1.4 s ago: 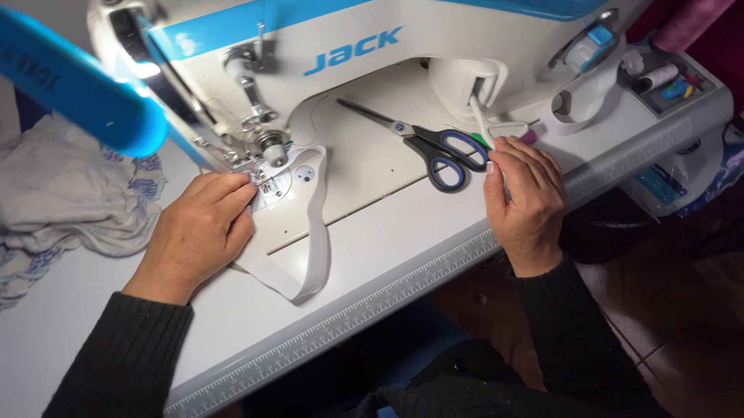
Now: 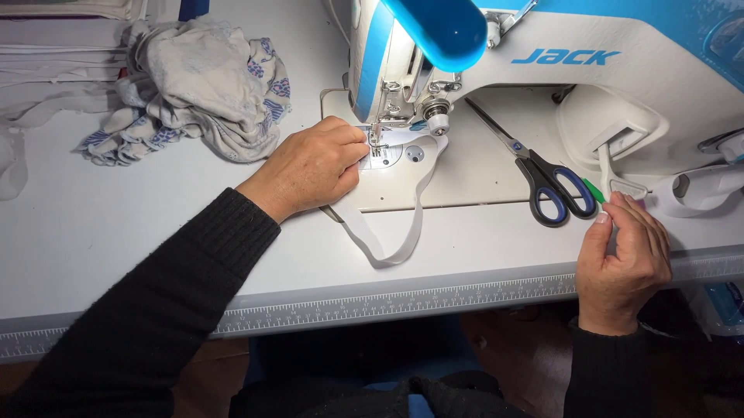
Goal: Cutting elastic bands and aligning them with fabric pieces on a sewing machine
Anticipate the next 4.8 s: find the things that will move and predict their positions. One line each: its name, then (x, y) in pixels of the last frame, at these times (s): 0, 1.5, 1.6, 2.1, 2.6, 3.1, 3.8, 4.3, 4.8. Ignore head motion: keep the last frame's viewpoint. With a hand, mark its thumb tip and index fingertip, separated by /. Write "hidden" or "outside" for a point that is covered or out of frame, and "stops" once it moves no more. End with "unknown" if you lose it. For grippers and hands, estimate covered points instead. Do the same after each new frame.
white elastic band loop: (407, 238) (418, 248) stops
white sewing machine reverse lever: (610, 179) (611, 178) (610, 178) (611, 178) (612, 176) (621, 177) (639, 182) (675, 166) (674, 158)
left hand: (351, 159)/(348, 167) (355, 165)/(356, 172) (355, 166)/(351, 175) (359, 165)/(350, 175) (360, 164)/(348, 176) (363, 167)/(367, 169) (372, 173)/(373, 168) stops
right hand: (613, 215)/(607, 206) (615, 214)/(607, 206) (615, 214)/(607, 206) (615, 214)/(607, 206) (616, 214)/(609, 205) (622, 213)/(612, 203) (620, 213)/(620, 206) (650, 195)/(652, 185) (654, 179)/(658, 173)

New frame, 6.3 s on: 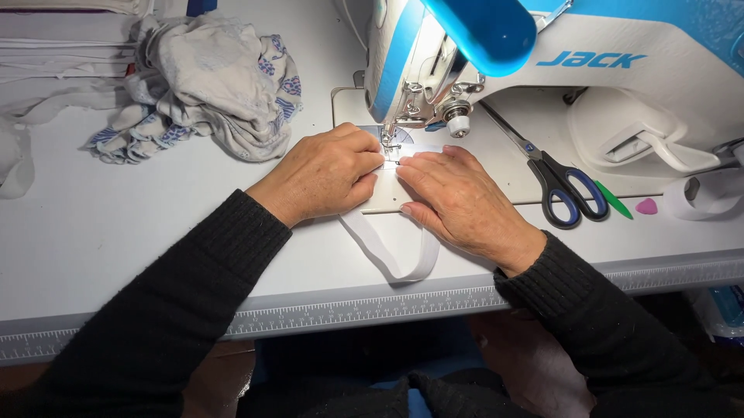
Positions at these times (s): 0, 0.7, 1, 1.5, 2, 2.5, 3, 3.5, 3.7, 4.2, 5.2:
white elastic band loop: (421, 258) (428, 254) (429, 255) (427, 255) (424, 249) (427, 241) (429, 236) (440, 240) (442, 239) (444, 237) (450, 225)
left hand: (377, 175)/(372, 174) (353, 154)/(352, 162) (366, 163)/(375, 165) (364, 159)/(373, 159) (358, 157)/(371, 153) (358, 152)/(369, 147) (367, 136)/(365, 141) (370, 127)/(368, 117) (367, 125)/(366, 116) (367, 124)/(370, 127) (370, 124)/(364, 118)
right hand: (404, 207)/(395, 170) (414, 193)/(405, 166) (413, 193)/(403, 166) (411, 193)/(401, 164) (413, 183)/(401, 157) (414, 172)/(402, 151) (413, 167)/(402, 151) (420, 170)/(414, 154) (419, 166)/(416, 153) (421, 163)/(417, 149) (486, 170)/(477, 152)

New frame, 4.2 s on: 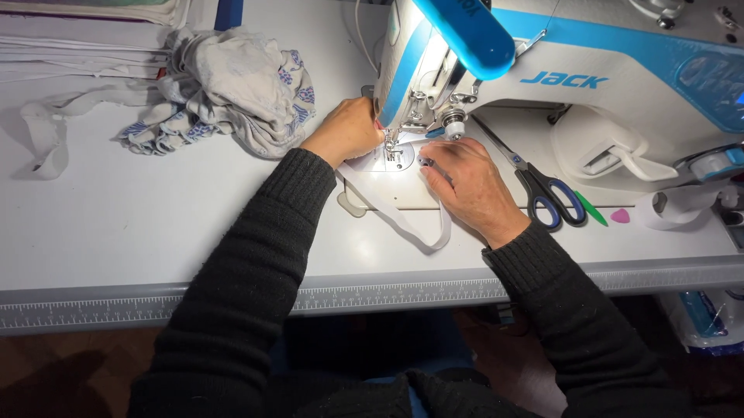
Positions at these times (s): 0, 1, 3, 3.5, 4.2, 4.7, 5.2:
white elastic band loop: (441, 236) (446, 226) (443, 219) (446, 220) (455, 220) (429, 220) (452, 219)
left hand: (374, 131)/(377, 135) (378, 131)/(372, 127) (385, 132)/(396, 118) (387, 136)/(384, 119) (412, 128)/(420, 102) (383, 139)/(381, 108) (421, 131)/(406, 108)
right hand: (422, 166)/(420, 155) (480, 171)/(472, 156) outside unknown

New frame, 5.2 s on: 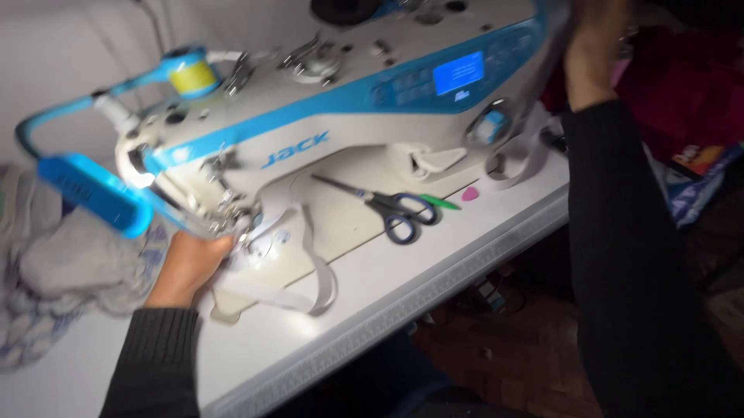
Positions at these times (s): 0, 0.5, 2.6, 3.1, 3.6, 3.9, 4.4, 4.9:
white elastic band loop: (324, 276) (323, 276) (325, 263) (264, 277) (258, 279) (270, 273) (277, 262) (272, 247)
left hand: (245, 225)/(234, 208) (225, 237)/(220, 228) (209, 227)/(212, 225) (162, 263)/(167, 261) (189, 272)/(200, 255) (224, 259)/(225, 243) (209, 241)/(218, 233) (195, 229)/(203, 225)
right hand: outside (290, 248)/(279, 231) unknown

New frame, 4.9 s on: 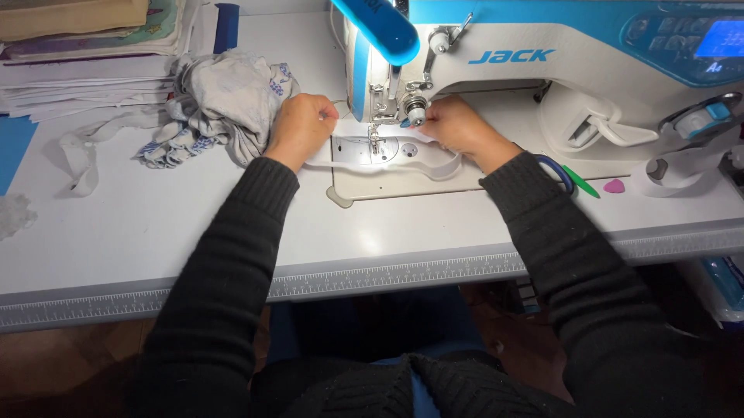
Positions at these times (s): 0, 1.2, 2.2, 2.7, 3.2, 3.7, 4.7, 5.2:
white elastic band loop: (384, 166) (412, 246) (366, 269) (362, 271) (360, 271) (364, 265) (376, 249) (389, 251)
black and blue handled scissors: (538, 161) (512, 156) (401, 258) (399, 245) (398, 243) (403, 240) (428, 229) (431, 253)
left hand: (327, 119)/(336, 118) (365, 192)/(373, 176) (353, 180)/(360, 183) (348, 171)/(355, 183) (351, 169)/(357, 180) (350, 171)/(356, 180) (341, 157)/(344, 178) (349, 168)/(344, 192)
right hand: (423, 124)/(422, 128) (529, 184)/(535, 162) (445, 295)/(421, 263) (437, 284)/(417, 258) (433, 282)/(414, 254) (429, 277)/(417, 249) (454, 267)/(436, 243) (469, 289)/(436, 267)

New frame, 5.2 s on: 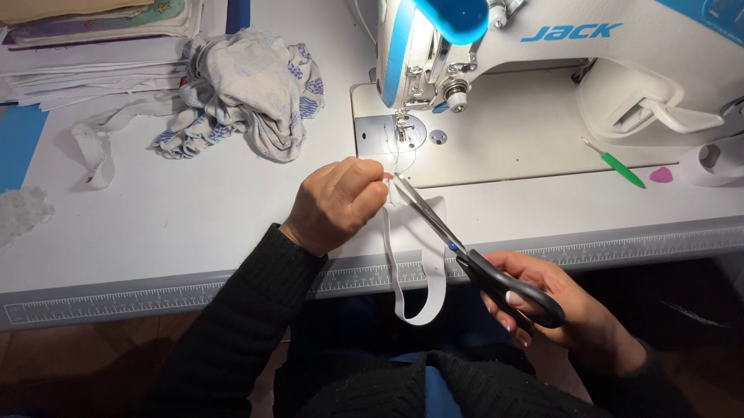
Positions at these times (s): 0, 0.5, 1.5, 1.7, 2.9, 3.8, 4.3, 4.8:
white elastic band loop: (421, 255) (423, 258) (385, 266) (371, 264) (380, 202) (414, 266) (428, 261) (437, 252)
black and blue handled scissors: (468, 259) (465, 252) (539, 175) (538, 148) (539, 131) stops
left hand: (378, 166)/(372, 193) (371, 170)/(379, 190) (367, 179)/(375, 182) (367, 182)/(383, 168) (332, 144)/(350, 120) (391, 204)/(401, 174) (453, 214)/(450, 189) (416, 201)/(414, 193)
right hand: (508, 297)/(468, 269) (501, 290)/(466, 259) (552, 209)/(550, 176) (548, 176)/(558, 163) (434, 223)/(428, 156) (511, 239)/(500, 205) (441, 221)/(452, 198) (460, 199)/(460, 191)

